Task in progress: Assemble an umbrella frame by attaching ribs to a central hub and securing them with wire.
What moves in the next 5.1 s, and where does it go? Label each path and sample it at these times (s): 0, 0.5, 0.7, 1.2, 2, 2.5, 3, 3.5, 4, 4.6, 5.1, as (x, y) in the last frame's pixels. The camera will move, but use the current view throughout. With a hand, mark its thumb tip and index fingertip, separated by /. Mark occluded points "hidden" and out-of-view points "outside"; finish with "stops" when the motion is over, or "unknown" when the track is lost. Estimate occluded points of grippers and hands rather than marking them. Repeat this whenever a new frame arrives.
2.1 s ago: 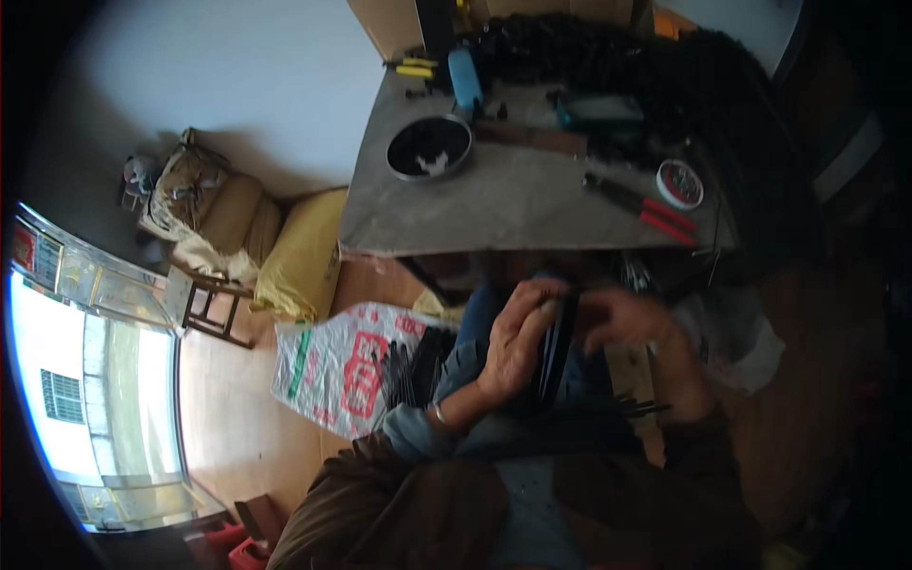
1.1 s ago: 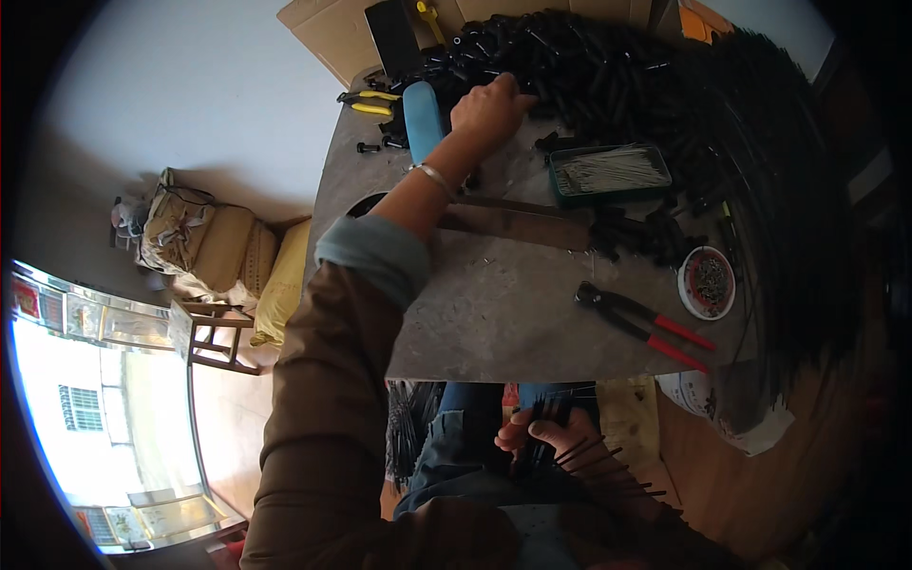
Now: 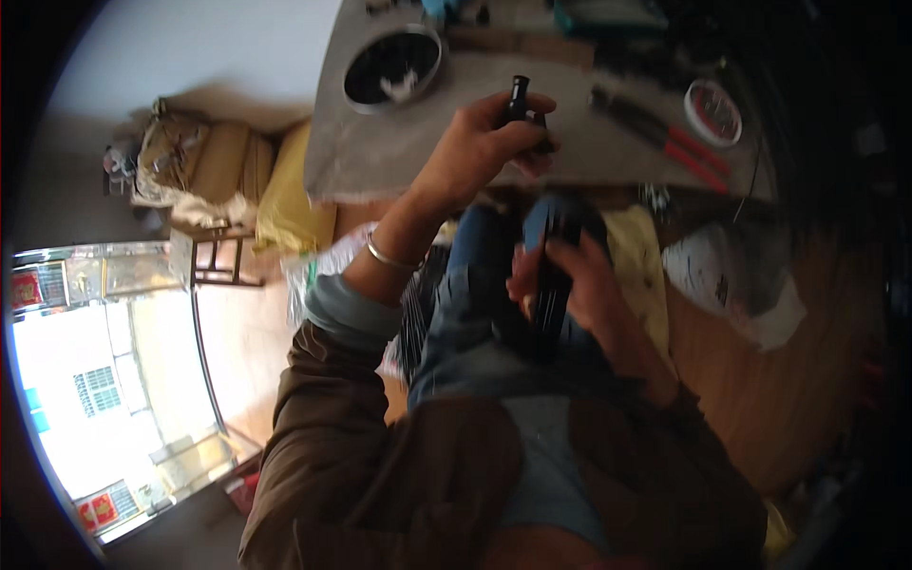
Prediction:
bundle of black umbrella ribs threaded on wire: (551, 285) (518, 311) (517, 311) (518, 310) (514, 310) (512, 311) (513, 311) (511, 312) (506, 313) (520, 309) (522, 312)
black tubular plastic hub: (519, 111) (464, 211) (465, 206) (454, 202) (454, 200) (445, 198) (447, 201) (445, 199) (438, 205) (457, 238) (455, 242)
left hand: (538, 128)/(548, 116) (486, 213)/(495, 196) (488, 209)/(496, 193) (480, 206)/(487, 188) (481, 205)/(489, 192) (477, 205)/(484, 194) (482, 206)/(485, 197) (482, 206)/(483, 199) (477, 211)/(479, 205) (500, 252)/(495, 229) (497, 252)/(496, 226)
right hand: (548, 246)/(530, 257) (514, 269)/(502, 274) (514, 264)/(502, 270) (514, 265)/(503, 265) (510, 265)/(501, 266) (511, 263)/(501, 266) (512, 263)/(500, 264) (511, 263)/(500, 263) (507, 266)/(504, 260) (511, 269)/(505, 267) (503, 281)/(503, 274)

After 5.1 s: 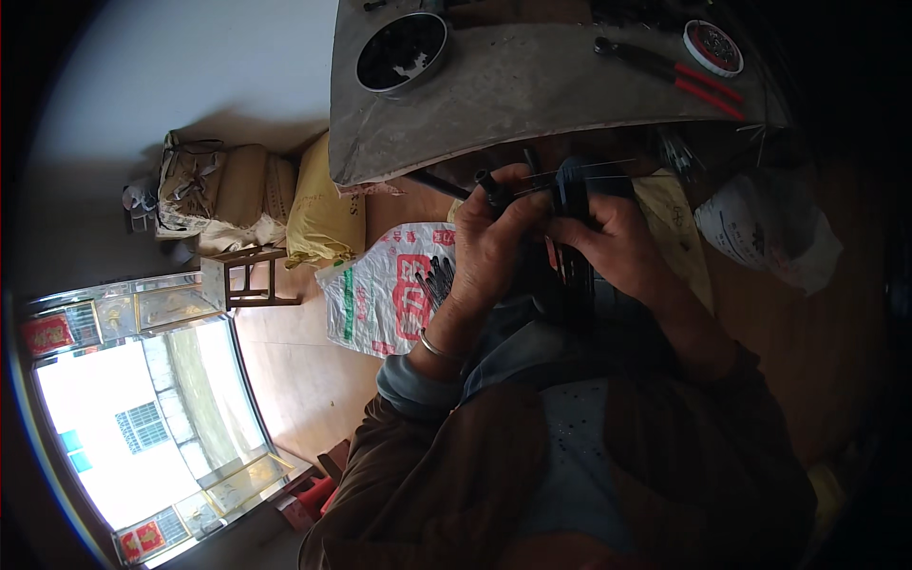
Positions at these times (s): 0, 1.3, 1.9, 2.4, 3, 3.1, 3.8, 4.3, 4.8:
black tubular plastic hub: (493, 192) (498, 204) (501, 208) (500, 196) (536, 135) (533, 134) (529, 134) (533, 135) (532, 141)
left hand: (538, 196)/(532, 173) (539, 206)/(543, 183) (543, 210)/(544, 194) (534, 189)/(536, 181) (528, 121)/(558, 119) (527, 125)/(554, 120) (540, 134)/(546, 116) (555, 141)/(547, 126) (542, 139)/(547, 131)
right hand: (549, 225)/(547, 221) (555, 235)/(548, 250) (556, 238)/(546, 248) (549, 217)/(549, 179) (547, 212)/(549, 198) stops

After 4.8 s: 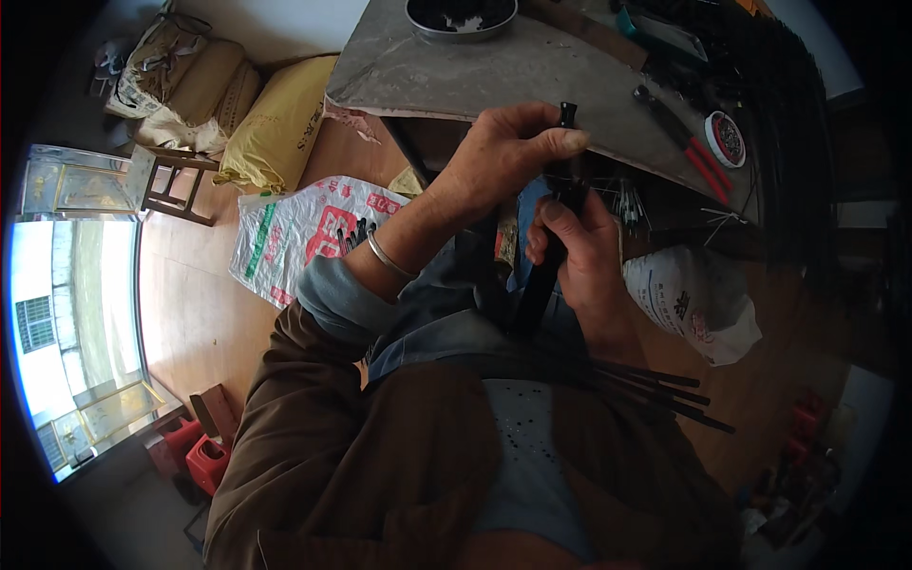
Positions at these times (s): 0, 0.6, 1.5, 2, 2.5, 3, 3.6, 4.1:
bundle of black umbrella ribs threaded on wire: (544, 266) (544, 266) (554, 265) (561, 277) (584, 267) (542, 241) stops
black tubular plastic hub: (564, 140) (562, 140) (559, 149) (584, 160) (604, 142) (579, 117) (573, 126) (563, 117)
left hand: (580, 142)/(577, 138) (578, 133)/(574, 135) (556, 200)/(563, 171) (572, 215)/(583, 192) (602, 306)/(621, 206) (574, 159)/(570, 131) (561, 172)/(559, 145) (562, 166)/(554, 139)
right hand: (553, 200)/(547, 197) (549, 201)/(542, 204) (546, 221)/(541, 221) (570, 228)/(546, 204) (587, 203)/(574, 195) (559, 168)/(571, 141) (559, 194)/(554, 204) (553, 185)/(540, 191)

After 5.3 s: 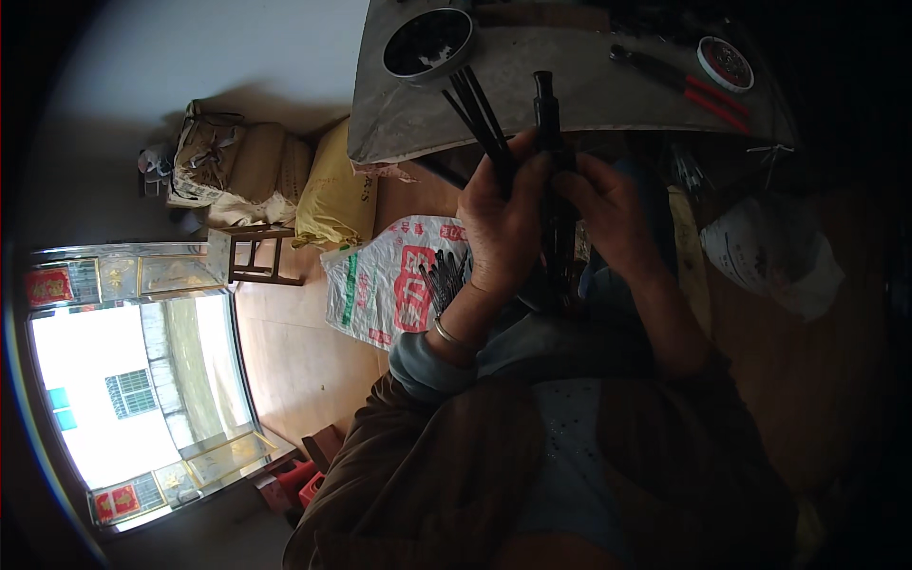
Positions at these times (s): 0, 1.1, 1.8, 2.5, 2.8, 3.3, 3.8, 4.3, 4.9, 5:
black tubular plastic hub: (547, 114) (550, 111) (543, 116) (537, 121) (538, 119) (543, 119) (535, 121) stops
right hand: (558, 175)/(549, 179) (563, 174)/(554, 179) (560, 179)/(554, 186) (561, 180)/(553, 185) (559, 182)/(548, 186) (555, 179)/(548, 187) (551, 191)/(546, 180) (550, 186)/(553, 205) (542, 183)/(534, 188) (542, 184)/(533, 188)

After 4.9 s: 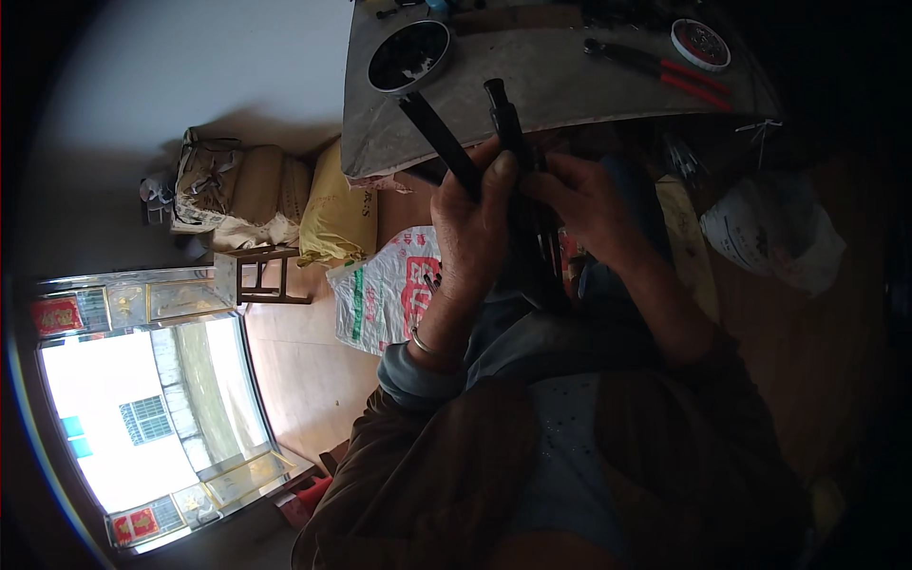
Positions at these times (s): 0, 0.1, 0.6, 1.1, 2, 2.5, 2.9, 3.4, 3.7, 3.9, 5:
bundle of black umbrella ribs threaded on wire: (539, 239) (538, 240) (536, 232) (526, 228) (537, 216) (552, 226) (542, 238) (544, 238) (549, 238) (548, 240) (558, 244)
black tubular plastic hub: (506, 121) (506, 120) (511, 110) (502, 109) (517, 88) (514, 101) (476, 119) (483, 164) (492, 156) (516, 159) (454, 120)
left hand: (508, 160)/(508, 141) (508, 158)/(508, 142) (508, 148)/(510, 128) (500, 140)/(512, 124) (432, 110)/(517, 103) (514, 107)/(533, 114) (492, 111)/(513, 118) (496, 157)/(526, 143) (525, 163)/(517, 161) (529, 163)/(510, 157) (475, 89)/(502, 108)
right hand: (526, 180)/(519, 186) (526, 181)/(519, 186) (529, 168)/(520, 176) (522, 164)/(513, 172) (534, 148)/(522, 141) (543, 167)/(535, 171) (539, 178)/(534, 186) (541, 177)/(534, 189) (538, 176)/(535, 186) (535, 178)/(535, 188) (549, 182)/(547, 190)

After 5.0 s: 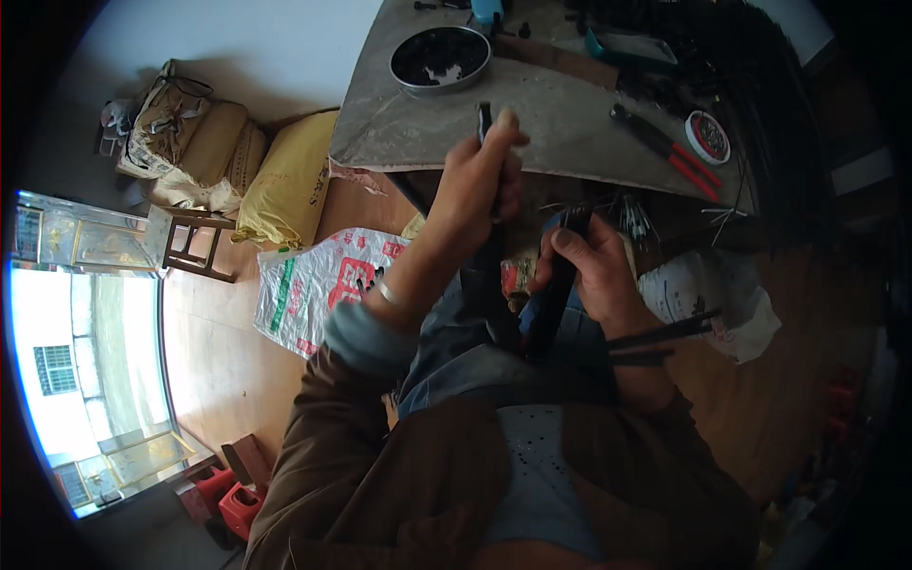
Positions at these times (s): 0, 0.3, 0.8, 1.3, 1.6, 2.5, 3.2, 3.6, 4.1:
bundle of black umbrella ribs threaded on wire: (553, 289) (557, 285) (567, 275) (569, 271) (573, 278) (551, 282) stops
black tubular plastic hub: (487, 142) (551, 83) (597, 107) stops
small black plastic notch cap: hidden hidden hidden (570, 130) (553, 117) (542, 179) (547, 193) stops
left hand: (518, 119)/(529, 144) (569, 98)/(537, 71) (540, 118)/(538, 86) (576, 141)/(563, 121) (566, 142)/(561, 134) (528, 173)/(550, 156) (531, 181)/(549, 168) (537, 181)/(551, 170) (530, 170)/(547, 163)
right hand: (561, 230)/(551, 235) (557, 230)/(551, 238) (570, 221)/(564, 233) (579, 219)/(567, 230) (585, 222)/(571, 233) (559, 223)/(542, 218) (557, 230)/(540, 225) stops

